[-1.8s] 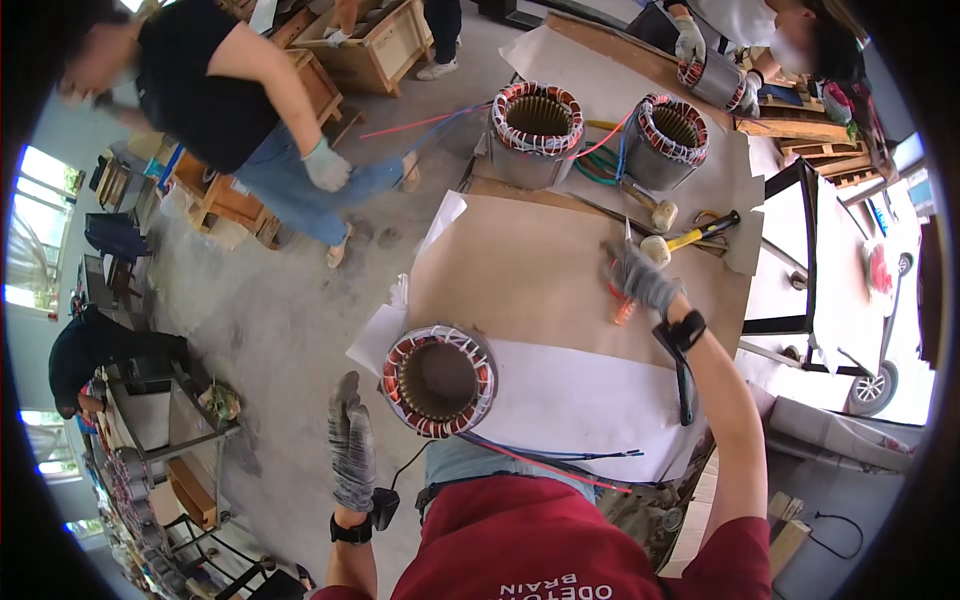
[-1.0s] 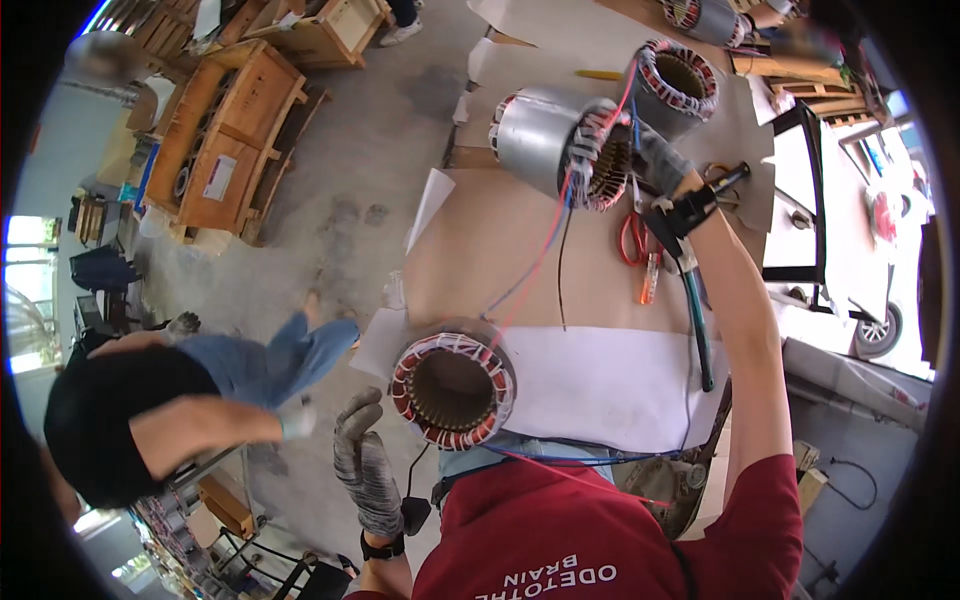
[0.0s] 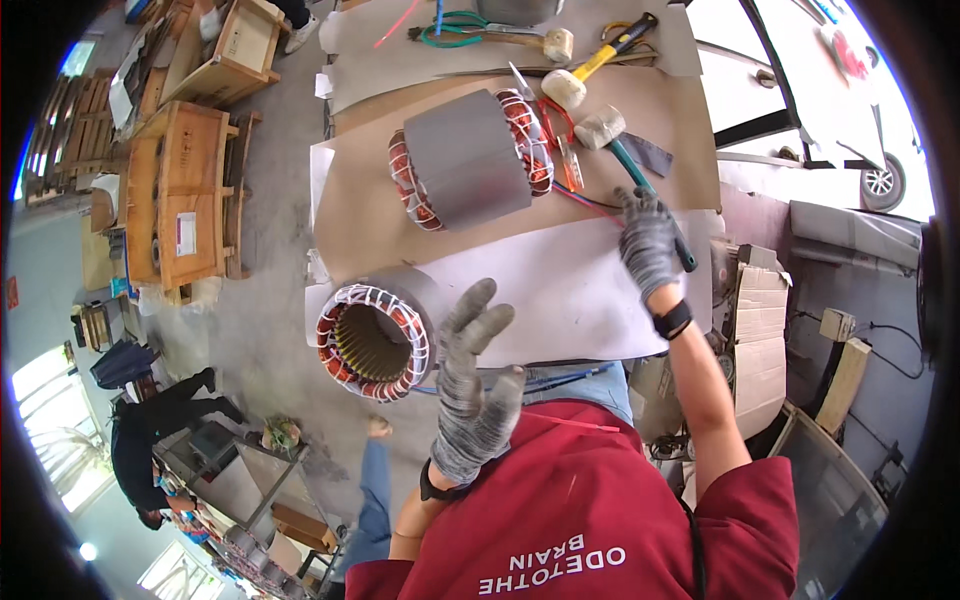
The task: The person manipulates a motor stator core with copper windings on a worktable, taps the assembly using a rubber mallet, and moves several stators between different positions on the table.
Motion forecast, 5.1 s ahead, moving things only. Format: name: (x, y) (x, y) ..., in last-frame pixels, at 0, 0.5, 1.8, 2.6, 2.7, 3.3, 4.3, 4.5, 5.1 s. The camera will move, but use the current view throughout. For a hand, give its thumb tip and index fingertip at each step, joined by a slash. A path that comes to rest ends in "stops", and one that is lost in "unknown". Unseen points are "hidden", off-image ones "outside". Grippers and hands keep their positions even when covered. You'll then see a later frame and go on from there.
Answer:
motor stator with copper windings: (470, 159) (484, 177) (550, 299) (534, 303) (530, 300) (526, 340) (514, 327) (521, 309) (496, 332)
left hand: (517, 371)/(500, 312) (524, 431)/(528, 416) (474, 353)/(477, 329) (461, 346)/(440, 310) (470, 356)/(445, 322) (492, 390)/(427, 358) (479, 367)/(398, 353) (497, 379)/(452, 368) (490, 389)/(480, 345)
right hand: (616, 226)/(614, 192) (514, 136)/(505, 148) (595, 304)/(585, 302) (614, 375)/(607, 325) (611, 375)/(605, 324) (627, 408)/(623, 358) (624, 396)/(613, 344) (608, 380)/(614, 325) (632, 368)/(632, 331)

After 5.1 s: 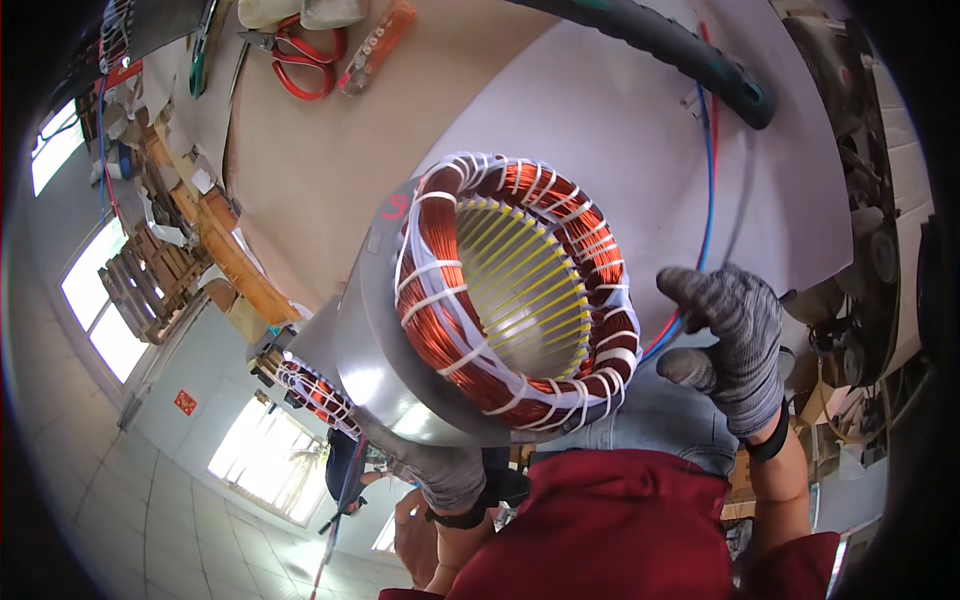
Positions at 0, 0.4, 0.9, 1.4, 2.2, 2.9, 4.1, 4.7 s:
motor stator with copper windings: (483, 304) (471, 306) (432, 263) (406, 234) (467, 270) (496, 308) (529, 336) (513, 323)
left hand: (467, 398)/(360, 408) (426, 391)/(329, 381) (419, 359)/(304, 369) (408, 315)/(277, 308) (366, 382)/(379, 312) (608, 422)/(666, 366) (343, 357)/(366, 293) (429, 418)/(412, 359)
right hand: (651, 378)/(669, 280) (652, 380)/(674, 291) (636, 349)/(659, 248) (677, 237)/(680, 182) (798, 299)/(857, 208) (418, 127)/(382, 25) (615, 472)/(612, 373) (660, 339)/(658, 296)

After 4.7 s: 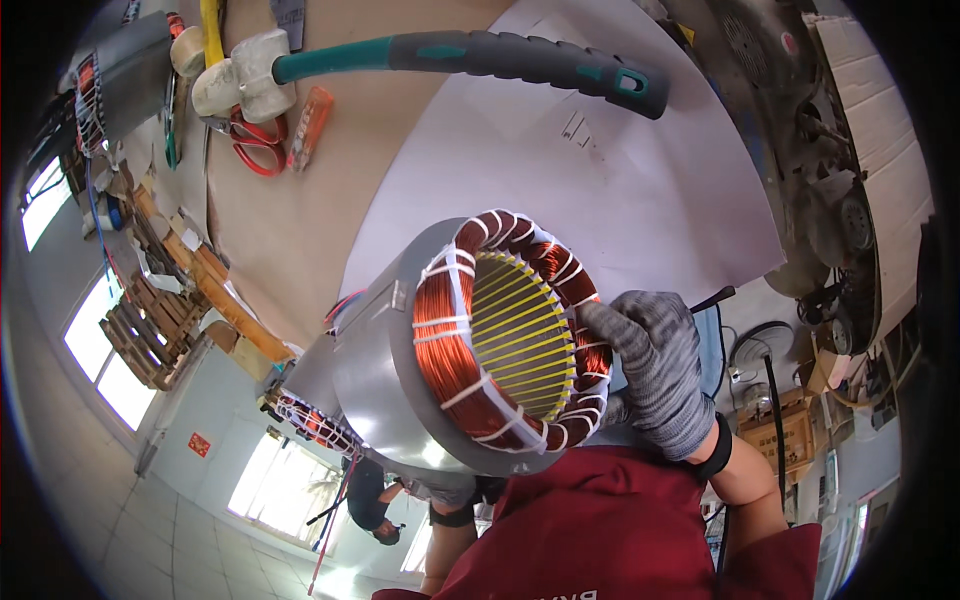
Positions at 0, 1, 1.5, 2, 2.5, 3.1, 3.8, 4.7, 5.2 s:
motor stator with copper windings: (468, 345) (484, 314) (393, 261) (471, 321) (417, 288) (445, 271) (439, 342) (508, 314) (442, 346)
left hand: (408, 433)/(393, 383) (391, 462)/(390, 386) (409, 425)/(396, 360) (374, 465)/(374, 404) (337, 445)/(329, 398) (438, 395)/(416, 363) (432, 364)/(403, 341) (464, 355)/(455, 324) (418, 371)/(410, 327)
right hand: (604, 348)/(591, 310) (581, 466)/(610, 360) (515, 384)/(506, 274) (602, 405)/(611, 311) (654, 276)/(644, 242) (663, 243)/(654, 228) (479, 433)/(443, 384) (554, 528)/(569, 512) (499, 419)/(496, 341)

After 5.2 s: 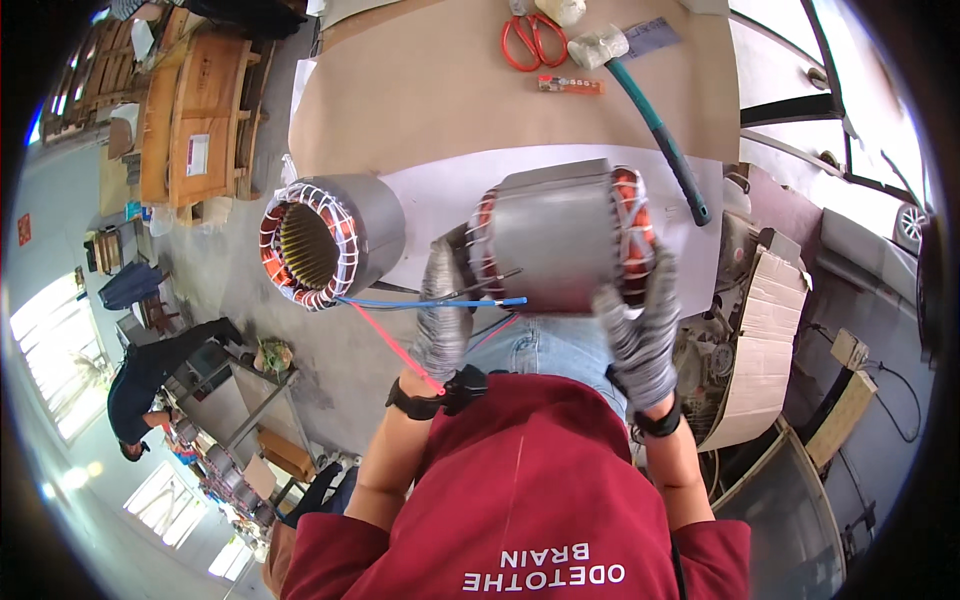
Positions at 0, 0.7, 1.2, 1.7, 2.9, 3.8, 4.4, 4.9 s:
motor stator with copper windings: (558, 240) (604, 202) (609, 161) (603, 229) (611, 228) (608, 219) stops
left hand: (472, 258)/(473, 226) (550, 334)/(566, 288) (566, 205)/(550, 184) (530, 196)/(528, 164) (377, 111)/(406, 106) (455, 151)/(476, 142) (532, 246)/(538, 217) (533, 238)/(541, 213)
right hand: (598, 296)/(649, 241) (665, 217)/(674, 190) (659, 205)/(661, 168) (665, 251)/(654, 236) (688, 251)/(691, 227) (687, 218)/(675, 205) (675, 253)/(680, 227) (673, 261)/(675, 226)

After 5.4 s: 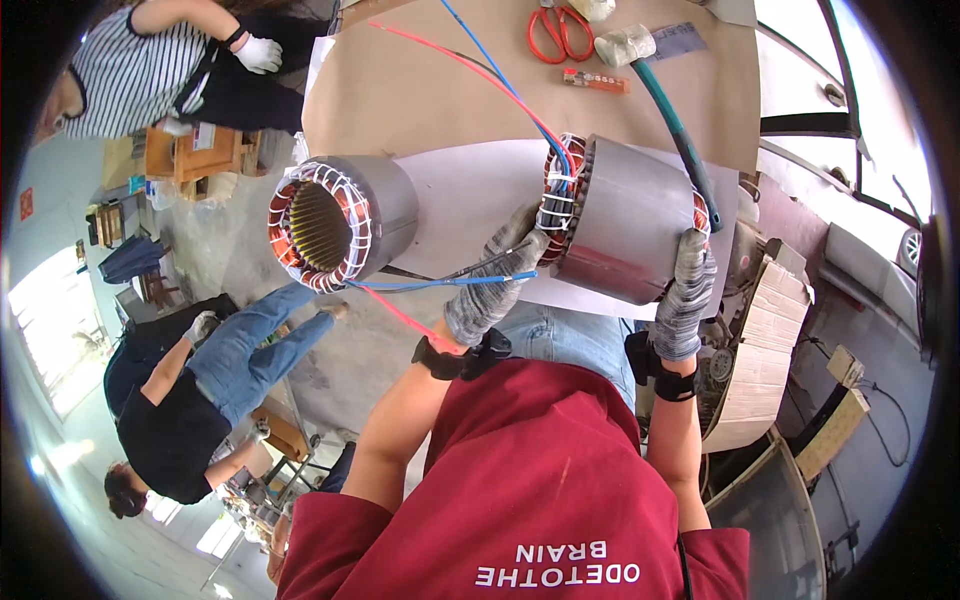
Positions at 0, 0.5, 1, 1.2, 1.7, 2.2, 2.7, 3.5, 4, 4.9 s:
motor stator with copper windings: (622, 219) (608, 239) (590, 226) (594, 226) (607, 227) (554, 262) (602, 210) (632, 182) (580, 111) (496, 80)
left hand: (544, 232)/(554, 209) (531, 317)/(547, 285) (525, 345)/(536, 312) (479, 274)/(481, 240) (585, 180)/(582, 150) (483, 288)/(471, 243) (526, 186)/(528, 177) (568, 169)/(536, 119) (524, 162)/(495, 108) (471, 147)/(423, 92)
right hand: (681, 244)/(678, 226) (678, 254)/(692, 226) (668, 145)/(653, 127) (714, 290)/(705, 273) (576, 341)/(606, 299) (550, 352)/(573, 344) (639, 274)/(629, 263) (678, 250)/(666, 231) (541, 156)/(562, 141) (486, 204)/(476, 162)

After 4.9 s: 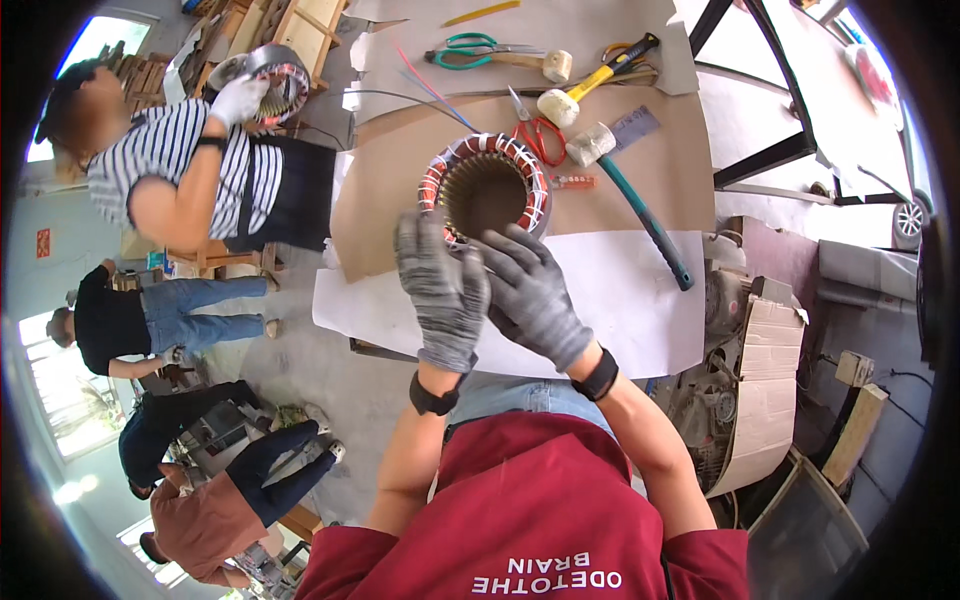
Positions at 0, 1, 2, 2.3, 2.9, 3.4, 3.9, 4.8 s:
motor stator with copper windings: (486, 195) (414, 181) (366, 222) stops
rubber mallet with green and black handle: (633, 201) (633, 201) (605, 182) (612, 188) (566, 292) (551, 282) (545, 281) (556, 279)
flat dark gray rectangular sheet: (633, 127) (633, 127) (633, 127) (633, 127) (626, 136) (602, 109) hidden hidden
left hand: (472, 250)/(432, 209) (403, 234)/(404, 197) (473, 307)/(457, 274) (510, 312)/(496, 273) (533, 301)/(532, 265) (529, 296)/(539, 264) stops
right hand: (487, 294)/(477, 262) (603, 282)/(595, 277) (629, 222)/(630, 205) (636, 213)/(634, 197) (631, 159)/(620, 130) (609, 124)/(610, 106) (581, 90)/(591, 89) (517, 134)/(515, 133)

